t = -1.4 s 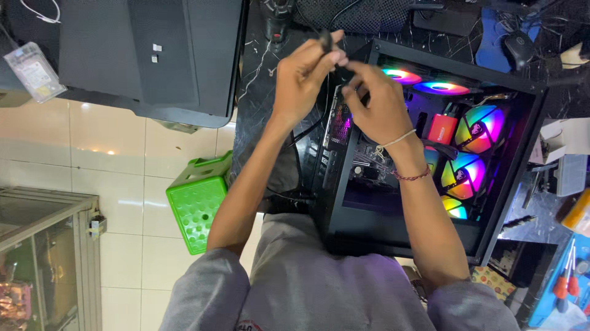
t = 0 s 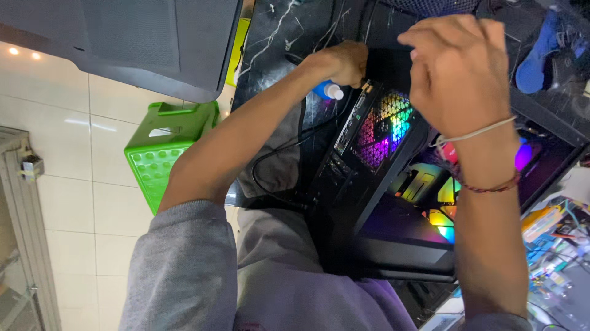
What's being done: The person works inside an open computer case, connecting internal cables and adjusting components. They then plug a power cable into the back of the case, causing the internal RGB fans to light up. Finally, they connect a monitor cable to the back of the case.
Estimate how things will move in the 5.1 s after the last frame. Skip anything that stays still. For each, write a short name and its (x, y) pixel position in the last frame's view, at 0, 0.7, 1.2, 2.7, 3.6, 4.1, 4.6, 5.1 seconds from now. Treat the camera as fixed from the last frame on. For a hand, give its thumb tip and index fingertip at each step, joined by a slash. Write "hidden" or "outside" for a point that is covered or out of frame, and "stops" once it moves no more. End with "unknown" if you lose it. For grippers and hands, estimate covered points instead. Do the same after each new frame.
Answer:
black monitor cable: (363, 63) (361, 73) (364, 72) (350, 113) stops
small blue spray bottle: (326, 90) (326, 90) (326, 90) (297, 101) (306, 111) stops
left hand: (363, 95)/(358, 88) (366, 96)/(366, 88) (368, 97)/(365, 89) (313, 115)/(318, 102) (428, 256)/(432, 252) (463, 323)/(487, 291) (473, 297)/(476, 285) (497, 304)/(489, 301)
right hand: (423, 62)/(402, 47) (410, 46)/(424, 51) (413, 42)/(426, 60) (416, 197)/(402, 197) (428, 234)/(423, 236) (451, 304)/(446, 275) (442, 310)/(428, 286) (437, 291)/(431, 266)

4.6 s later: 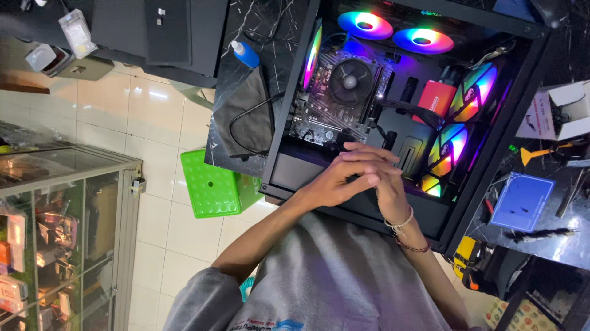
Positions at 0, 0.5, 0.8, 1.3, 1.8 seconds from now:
left hand: (381, 181)/(396, 179) (394, 173)/(397, 181) (396, 174)/(399, 184) (388, 177)/(400, 175) (388, 177)/(401, 177)
right hand: (336, 189)/(320, 162) (342, 179)/(333, 151) (345, 178)/(338, 151) (345, 175)/(344, 149) (347, 173)/(350, 148)

